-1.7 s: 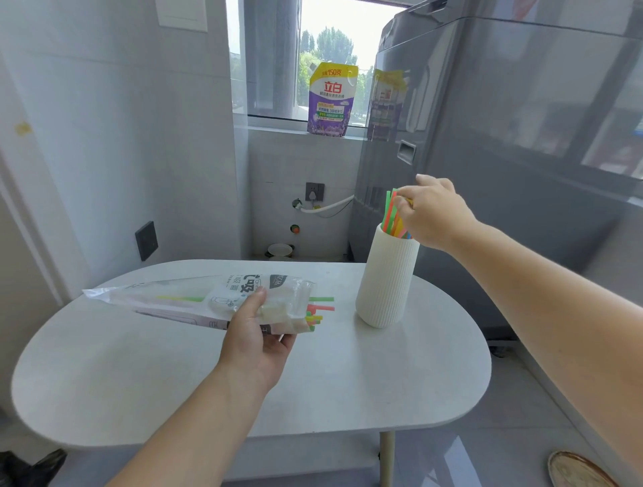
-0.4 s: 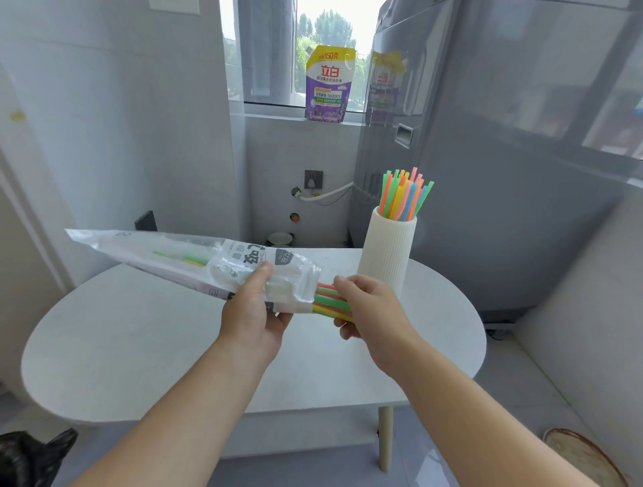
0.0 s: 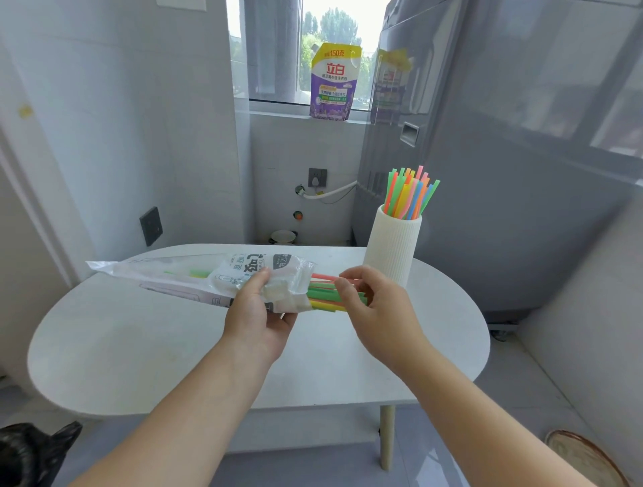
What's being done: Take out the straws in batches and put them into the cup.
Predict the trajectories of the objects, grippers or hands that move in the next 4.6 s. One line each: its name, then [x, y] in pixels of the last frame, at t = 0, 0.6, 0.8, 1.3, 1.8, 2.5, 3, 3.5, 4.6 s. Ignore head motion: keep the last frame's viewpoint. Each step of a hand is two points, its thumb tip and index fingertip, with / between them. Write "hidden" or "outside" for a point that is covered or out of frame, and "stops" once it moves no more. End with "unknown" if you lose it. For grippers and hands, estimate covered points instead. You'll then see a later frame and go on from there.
clear plastic straw bag: [213, 280] [208, 277] [216, 268] [223, 270] [229, 268] [231, 277] [221, 278] [215, 281] [231, 280]
bunch of green straws: [327, 291] [337, 280] [345, 281] [347, 280] [359, 277] [361, 270] [384, 251] [446, 204] [500, 135]
thin pink straw: [325, 277] [334, 267] [343, 270] [342, 270] [366, 273] [402, 276] [424, 249] [431, 207] [483, 146]
thick red and purple straws: hidden [315, 291] [323, 293] [330, 296] [331, 298] [330, 293] [319, 284] [313, 279] [328, 289]
left hand: [276, 268]/[271, 264] [270, 264]/[266, 260] [278, 260]/[270, 257] [287, 265]/[280, 257] [290, 265]/[283, 259] [292, 264]/[283, 260] [281, 265]/[279, 262] [271, 265]/[269, 262] [285, 269]/[275, 266]
right hand: [340, 278]/[338, 279] [372, 263]/[367, 273] [374, 268]/[369, 277] [357, 277]/[362, 277] [387, 271]/[391, 271] [360, 256]/[361, 253] [393, 232]/[386, 238] [464, 177]/[459, 189] [503, 101]/[506, 117]

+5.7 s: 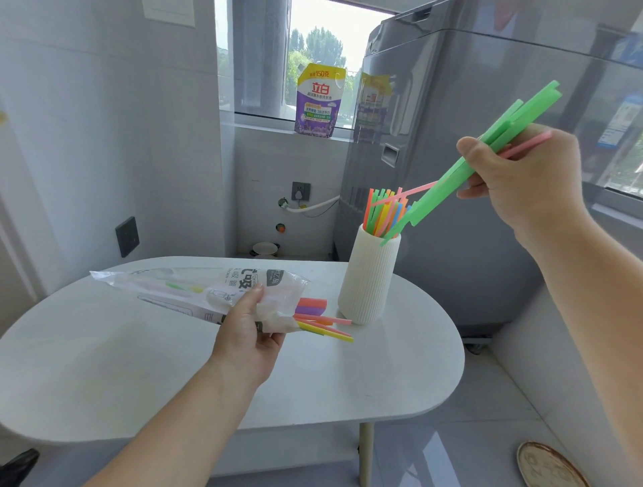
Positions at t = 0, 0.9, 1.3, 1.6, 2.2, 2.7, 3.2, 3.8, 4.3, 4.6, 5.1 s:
bunch of green straws: [470, 163] [465, 151] [440, 162] [426, 171] [442, 151] [423, 157] [419, 155] [407, 166] [397, 197] [393, 210] [381, 212]
thin pink straw: [457, 173] [455, 158] [445, 165] [437, 165] [445, 152] [439, 151] [434, 151] [417, 174] [411, 183] [411, 188] [418, 181]
right hand: [464, 138]/[469, 151] [459, 126]/[467, 132] [433, 146]/[435, 150] [421, 153]/[425, 158] [446, 131]/[445, 137] [421, 138]/[421, 145] [409, 132]/[422, 144] [395, 146]/[415, 167] [384, 180]/[404, 194] [379, 192]/[407, 198] [414, 172]/[410, 177]

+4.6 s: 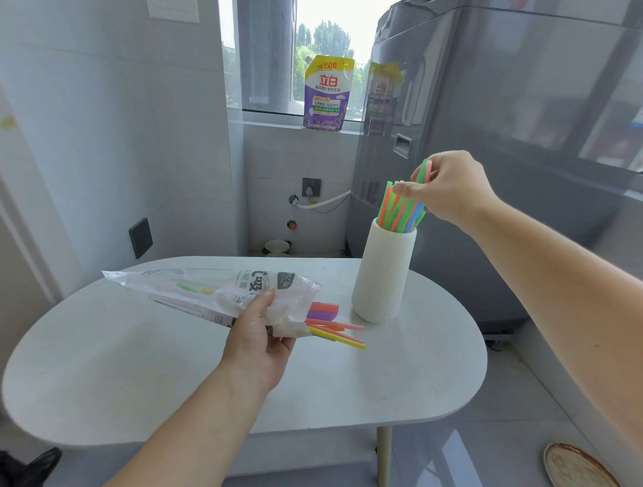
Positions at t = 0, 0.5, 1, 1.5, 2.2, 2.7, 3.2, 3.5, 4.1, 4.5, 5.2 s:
clear plastic straw bag: [220, 298] [219, 297] [224, 298] [224, 299] [225, 297] [212, 287] [211, 278] [208, 292] [217, 299] stops
thin pink straw: [427, 179] [435, 171] [474, 119] [455, 129] [395, 203] [395, 203] [395, 203] hidden hidden hidden hidden
thick red and purple straws: [323, 311] [322, 311] [325, 314] [325, 315] [326, 314] [322, 305] [325, 303] [338, 286] [365, 263] [460, 189] [445, 183]
left hand: [278, 289]/[268, 285] [277, 288]/[268, 283] [281, 290]/[272, 284] [281, 291]/[269, 285] [281, 290]/[269, 283] [272, 278]/[259, 273] [274, 274]/[264, 265] [271, 279]/[264, 273] [275, 285]/[275, 284] stops
right hand: [393, 184]/[423, 190] [430, 161]/[425, 168] [471, 76]/[470, 87] [454, 95]/[455, 106] [413, 154]/[432, 145] [366, 231]/[370, 263] [335, 299]/[331, 301] [378, 278]/[368, 281] [399, 241]/[391, 247] [501, 153]/[489, 169] [471, 144]/[463, 162]

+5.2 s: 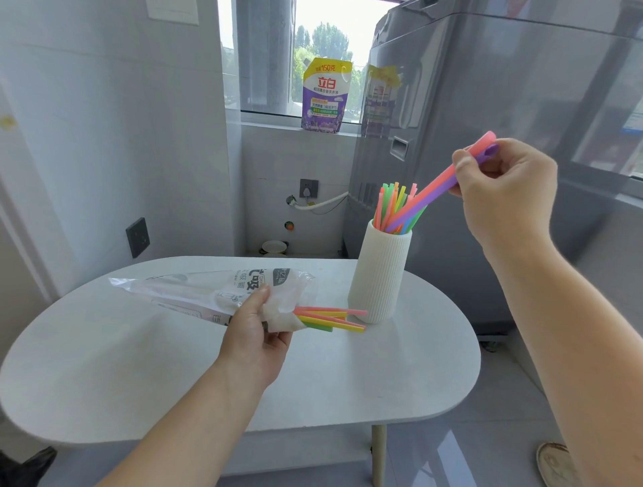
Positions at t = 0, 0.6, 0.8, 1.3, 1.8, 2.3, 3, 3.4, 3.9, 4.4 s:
clear plastic straw bag: [219, 297] [218, 297] [218, 297] [219, 294] [210, 285] [224, 289] [232, 296] [220, 301] [231, 302] [234, 301]
thick red and purple straws: [439, 186] [417, 188] [407, 195] [393, 217] [393, 217] [393, 217] [393, 217] hidden hidden hidden
bunch of pink, yellow and orange straws: [323, 312] [323, 314] [322, 314] [322, 315] [322, 311] [349, 293] [361, 281] [408, 236] [488, 178] [513, 160]
bunch of pink, yellow and green straws: hidden hidden hidden hidden hidden [338, 332] [337, 327] [324, 316] [338, 328] [340, 331]
left hand: [274, 285]/[270, 283] [273, 285]/[267, 284] [273, 286]/[269, 283] [273, 284]/[269, 280] [266, 275]/[262, 271] [276, 280]/[277, 279] [280, 283]/[283, 281] [266, 285]/[265, 286] [279, 289]/[280, 286] [283, 287]/[278, 285]
right hand: [464, 148]/[457, 165] [421, 157]/[428, 150] [405, 178]/[407, 159] [395, 207]/[395, 207] [335, 308]/[332, 312] [376, 284]/[372, 289] [368, 271]/[355, 272] [438, 209]/[426, 222] [506, 145]/[492, 161] [527, 128]/[513, 151]

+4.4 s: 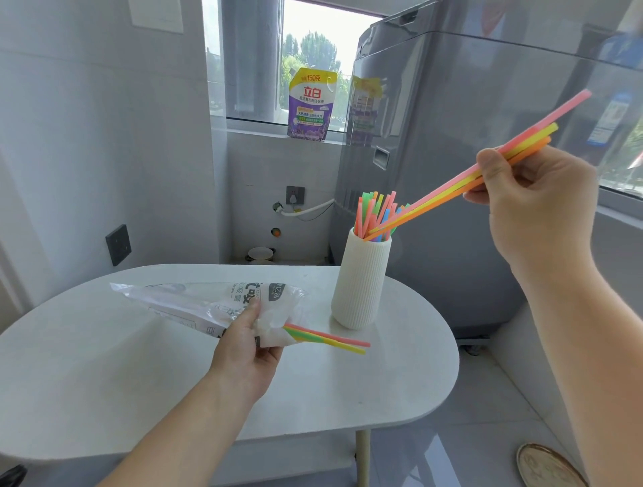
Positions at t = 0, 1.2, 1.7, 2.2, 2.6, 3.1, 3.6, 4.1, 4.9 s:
clear plastic straw bag: [215, 309] [212, 308] [210, 308] [210, 308] [205, 304] [198, 286] [199, 275] [214, 286] [217, 305]
bunch of pink, yellow and orange straws: [469, 176] [401, 160] [375, 197] [367, 216] stops
bunch of pink, yellow and green straws: [321, 337] [321, 339] [318, 338] [317, 338] [317, 336] [308, 324] [314, 328] [336, 309] [351, 281]
left hand: [264, 295]/[260, 292] [261, 296]/[259, 292] [260, 296]/[261, 292] [261, 296]/[262, 294] [255, 293]/[254, 288] [249, 279]/[250, 273] [262, 280]/[256, 268] [271, 289]/[267, 283] [273, 292]/[271, 293]
right hand: [490, 143]/[477, 164] [406, 133]/[409, 152] [363, 194]/[390, 166] [380, 191]/[375, 186] [365, 217]/[365, 232] [306, 336]/[304, 328] [319, 332]/[316, 328] [365, 309]/[361, 305] [353, 272]/[339, 276]

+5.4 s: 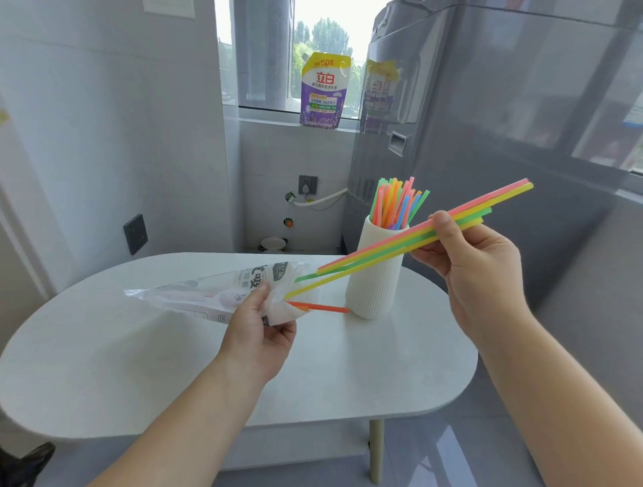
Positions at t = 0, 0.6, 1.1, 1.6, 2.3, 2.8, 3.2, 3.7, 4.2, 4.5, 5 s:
clear plastic straw bag: [226, 294] [227, 294] [228, 293] [226, 293] [224, 293] [226, 293] [225, 293] [227, 293] [227, 293] [228, 293] [221, 274]
bunch of pink, yellow and green straws: [407, 241] [490, 166] [495, 129] [498, 123] [474, 112] [453, 121] [431, 148] [403, 183] [398, 180] [389, 203] [393, 196]
left hand: [275, 279]/[277, 282] [277, 283]/[276, 280] [279, 282]/[275, 279] [277, 281]/[275, 279] [277, 281]/[274, 279] [278, 282]/[277, 280] [277, 281]/[271, 279] [279, 283]/[275, 281] [279, 284]/[277, 281] [279, 285]/[277, 281] [280, 272]/[271, 264]
right hand: [441, 214]/[428, 221] [505, 136]/[493, 150] [506, 88]/[498, 107] [510, 80]/[500, 104] [486, 69]/[480, 87] [455, 84]/[451, 100] [426, 124]/[428, 137] [388, 182]/[396, 195] [392, 162]/[415, 109] [396, 184]/[396, 180] [375, 228]/[365, 235]

